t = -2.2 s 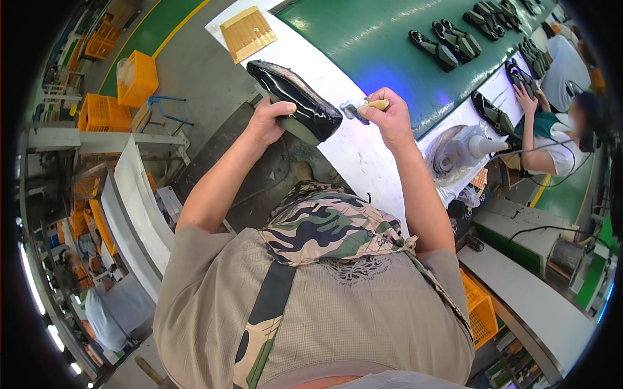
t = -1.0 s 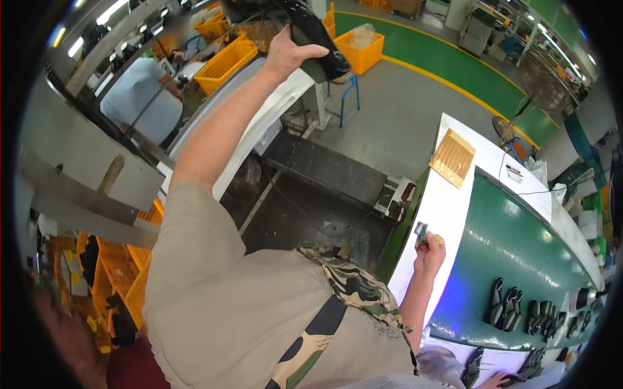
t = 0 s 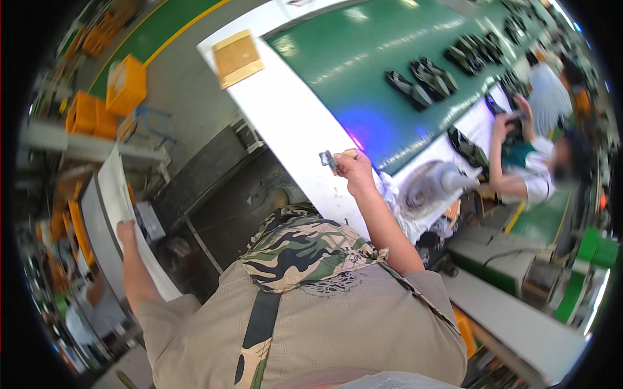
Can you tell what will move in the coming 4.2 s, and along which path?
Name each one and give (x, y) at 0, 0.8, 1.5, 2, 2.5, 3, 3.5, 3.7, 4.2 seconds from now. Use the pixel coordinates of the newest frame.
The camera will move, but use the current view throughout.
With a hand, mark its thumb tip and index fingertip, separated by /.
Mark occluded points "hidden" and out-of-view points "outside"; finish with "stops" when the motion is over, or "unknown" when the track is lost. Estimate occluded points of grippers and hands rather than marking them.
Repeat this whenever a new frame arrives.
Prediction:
small wooden-handled brush wrapped with cloth: (333, 160) (418, 217) (420, 197) (426, 199) (440, 174) (428, 163) (445, 160) (445, 151) (398, 155)
black patent shoe on a green last: (409, 89) (409, 89) (396, 100) (401, 145) (408, 158) (398, 173) (393, 166) (383, 168) (364, 158)
left hand: (132, 220)/(124, 222) (415, 88)/(394, 90) (380, 99)/(384, 102) (392, 139)/(397, 139) (398, 165)/(418, 145) (395, 166)/(412, 154) (365, 181)/(389, 162) (368, 185)/(385, 164) (363, 166)/(367, 155)
right hand: (337, 155)/(342, 157) (417, 217)/(420, 221) (419, 203)/(421, 201) (422, 206)/(422, 206) (443, 177)/(445, 177) (429, 163)/(433, 164) (443, 161)/(448, 160) (443, 154)/(451, 155) (397, 158)/(406, 159)

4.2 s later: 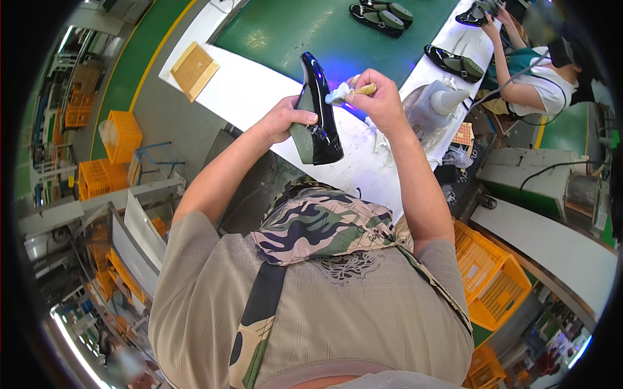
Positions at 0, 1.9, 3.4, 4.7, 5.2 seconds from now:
small wooden-handled brush wrapped with cloth: (349, 92) (250, 131) (407, 141) (353, 80) (341, 56)
black patent shoe on a green last: (316, 110) (147, 304) stops
black patent shoe on a green last: (377, 19) (377, 19) (360, 35) (296, 107) (309, 112)
left hand: (316, 118)/(324, 106) (153, 299)/(150, 301) (377, 35)/(372, 37) (310, 108)/(314, 81) (296, 145)/(305, 117)
right hand: (349, 96)/(360, 92) (247, 128)/(252, 127) (406, 140)/(411, 147) (352, 75)/(361, 77) (340, 54)/(351, 52)

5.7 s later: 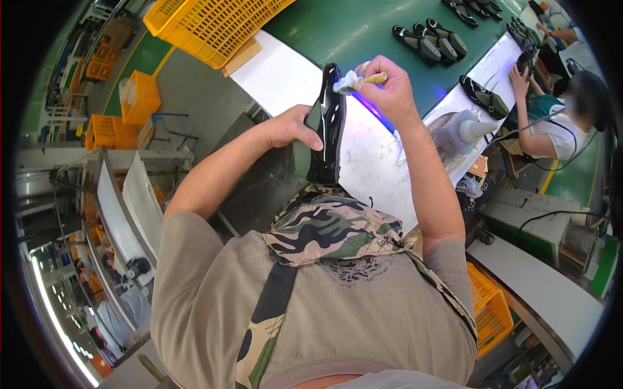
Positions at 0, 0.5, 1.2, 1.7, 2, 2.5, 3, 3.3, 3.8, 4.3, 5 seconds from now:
small wooden-handled brush wrapped with cloth: (357, 82) (307, 115) (248, 120) (215, 130) (258, 119) (342, 116) (413, 141) (426, 172) (438, 136) (405, 80) (405, 60)
black patent shoe on a green last: (324, 126) (235, 121) (151, 159) (103, 217) (94, 222) hidden hidden hidden hidden hidden hidden
black patent shoe on a green last: (417, 45) (417, 45) (417, 45) (417, 45) (417, 45) (417, 45) (417, 45) (407, 54) (389, 50) (349, 79) (355, 100)
left hand: (319, 148)/(333, 126) (273, 126)/(284, 112) (207, 151)/(200, 137) (157, 177)/(143, 169) (91, 212)/(92, 212) (107, 200)/(101, 204) (362, 52)/(353, 62) (416, 47)/(408, 57) (381, 54)/(392, 53) (354, 92)/(365, 66) (334, 127)/(351, 102)
right hand: (357, 84)/(369, 81) (311, 119)/(319, 111) (247, 118)/(253, 113) (212, 127)/(216, 124) (256, 116)/(260, 113) (340, 111)/(347, 113) (418, 139)/(420, 144) (430, 169)/(431, 175) (438, 134)/(441, 139) (402, 78)/(411, 81) (402, 63)/(412, 61)

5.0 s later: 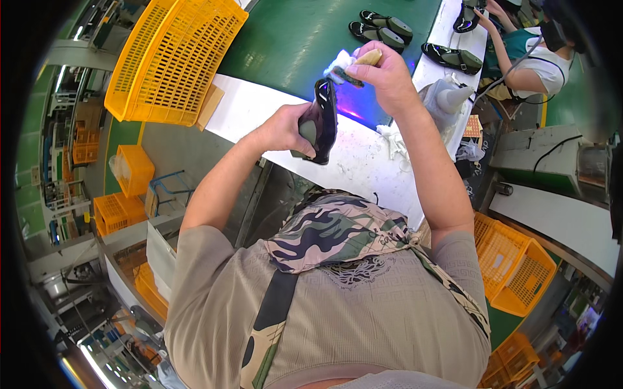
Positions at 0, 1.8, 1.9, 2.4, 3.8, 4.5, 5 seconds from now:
small wooden-handled brush wrapped with cloth: (351, 64) (241, 155) (234, 155) (244, 155) (402, 135) (414, 141) (429, 125)
black patent shoe on a green last: (320, 122) (174, 201) (157, 214) (99, 298) hidden hidden hidden
black patent shoe on a green last: (377, 35) (377, 35) (377, 35) (377, 35) (377, 35) (364, 57) (316, 41)
left hand: (312, 153)/(320, 122) (205, 196)/(188, 183) (186, 202)/(170, 190) (90, 296)/(92, 298) (365, 43)/(356, 54) (378, 65)/(374, 67) (324, 62)/(328, 41)
right hand: (350, 69)/(359, 61) (238, 156)/(242, 149) (231, 155)/(234, 148) (241, 153)/(243, 150) (403, 131)/(408, 135) (413, 140)/(420, 144) (429, 124)/(433, 124)

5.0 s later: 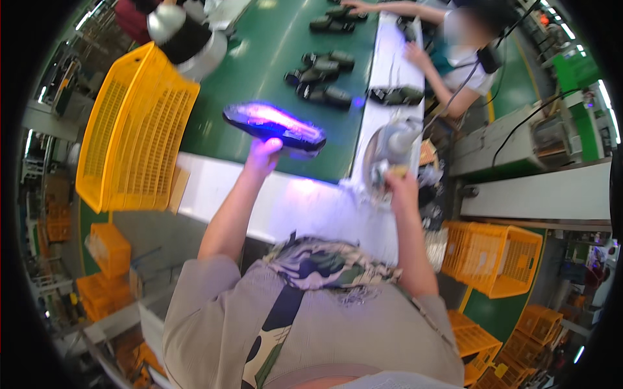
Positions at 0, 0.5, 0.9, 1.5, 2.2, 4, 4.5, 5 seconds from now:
small wooden-handled brush wrapped with cloth: (386, 173) (312, 162) (286, 182) (260, 210) (245, 243) (260, 213) (353, 192) (386, 213)
black patent shoe on a green last: (275, 128) (267, 213) (274, 227) (270, 265) (206, 283) hidden hidden hidden
black patent shoe on a green last: (324, 94) (324, 94) (324, 94) (324, 94) (324, 94) (324, 94) (324, 94) (320, 113)
left hand: (284, 142)/(283, 118) (284, 206)/(276, 179) (286, 232)/(276, 209) (280, 270)/(274, 245) (212, 273)/(211, 255) unknown
right hand: (386, 173)/(390, 170) (309, 161)/(317, 158) (285, 183)/(291, 176) (262, 211)/(267, 202) (249, 246)/(250, 237) (249, 217)/(255, 215) (356, 189)/(360, 190) (389, 208)/(392, 211)

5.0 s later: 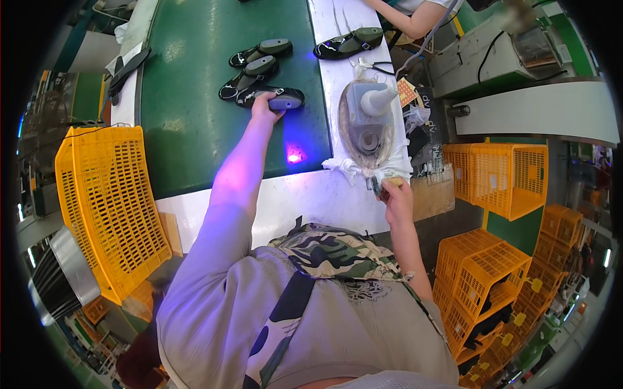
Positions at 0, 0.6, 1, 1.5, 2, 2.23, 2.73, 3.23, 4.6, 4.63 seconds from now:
small wooden-handled brush wrapped with cloth: (383, 185) (299, 156) (279, 194) (255, 193) (267, 227) (282, 236) (294, 231) (272, 246) (270, 254) (274, 249)
black patent shoe on a green last: (271, 98) (246, 253) (280, 307) (283, 302) (282, 325) (278, 324) (279, 341) (248, 363) hidden hidden
left hand: (270, 93)/(271, 95) (274, 212)/(252, 181) (273, 229)/(258, 212) (290, 260)/(275, 228) (276, 263)/(270, 234) (263, 259)/(259, 236) (256, 281)/(244, 261) (266, 287)/(236, 287) (278, 385)/outside (269, 380)/(270, 385)
right hand: (384, 180)/(388, 181) (301, 156)/(307, 148) (277, 194)/(283, 183) (258, 198)/(261, 182) (272, 228)/(273, 218) (286, 236)/(287, 226) (295, 234)/(296, 221) (267, 247)/(267, 239) (268, 250)/(271, 247) (271, 246)/(275, 242)

